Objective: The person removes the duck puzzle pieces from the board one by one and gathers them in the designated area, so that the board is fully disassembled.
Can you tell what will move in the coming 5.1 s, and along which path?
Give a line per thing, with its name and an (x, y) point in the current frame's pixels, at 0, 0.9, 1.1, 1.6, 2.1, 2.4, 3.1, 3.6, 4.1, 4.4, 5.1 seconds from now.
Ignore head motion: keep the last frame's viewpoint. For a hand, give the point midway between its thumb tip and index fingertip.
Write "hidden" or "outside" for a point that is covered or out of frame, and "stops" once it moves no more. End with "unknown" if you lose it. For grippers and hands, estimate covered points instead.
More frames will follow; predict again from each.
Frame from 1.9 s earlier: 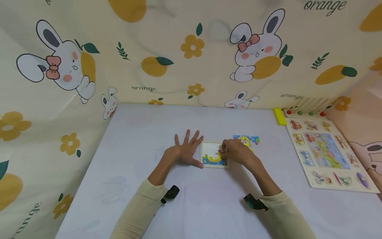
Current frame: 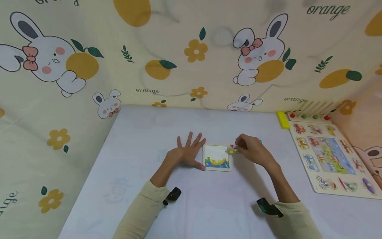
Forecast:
pink and yellow jigsaw piece: (232, 149) (261, 152) stops
right hand: (241, 146) (268, 150) (267, 150) (266, 153) (266, 152) (264, 148) (245, 146) (220, 158) (214, 166) stops

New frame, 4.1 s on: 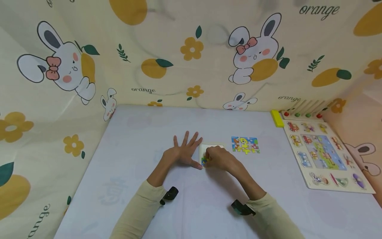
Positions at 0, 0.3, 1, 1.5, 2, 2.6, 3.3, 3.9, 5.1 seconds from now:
green and blue corner jigsaw piece: (204, 161) (205, 160) (205, 160) (206, 158) (238, 155) (238, 159) (236, 156) (236, 155) hidden
right hand: (210, 163) (211, 163) (210, 161) (212, 157) (243, 154) (245, 162) (243, 161) (244, 159) (218, 162)

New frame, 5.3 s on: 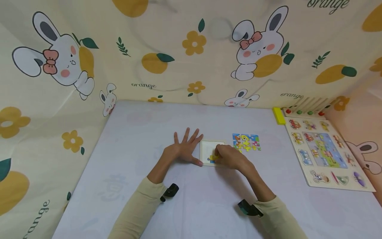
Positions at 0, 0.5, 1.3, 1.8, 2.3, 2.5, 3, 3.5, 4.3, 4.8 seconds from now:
yellow and blue edge jigsaw piece: (213, 159) (213, 159) (241, 150) (248, 154) (248, 153) (247, 153) (247, 154) (246, 154) hidden hidden
right hand: (220, 159) (220, 158) (248, 148) (255, 151) (255, 157) (255, 157) (255, 156) (254, 153) (227, 156) (227, 160)

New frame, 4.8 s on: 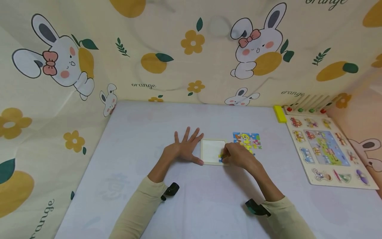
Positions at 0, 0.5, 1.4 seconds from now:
blue and yellow corner jigsaw piece: (222, 159) (222, 158) (261, 151)
right hand: (227, 159) (228, 158) (268, 149)

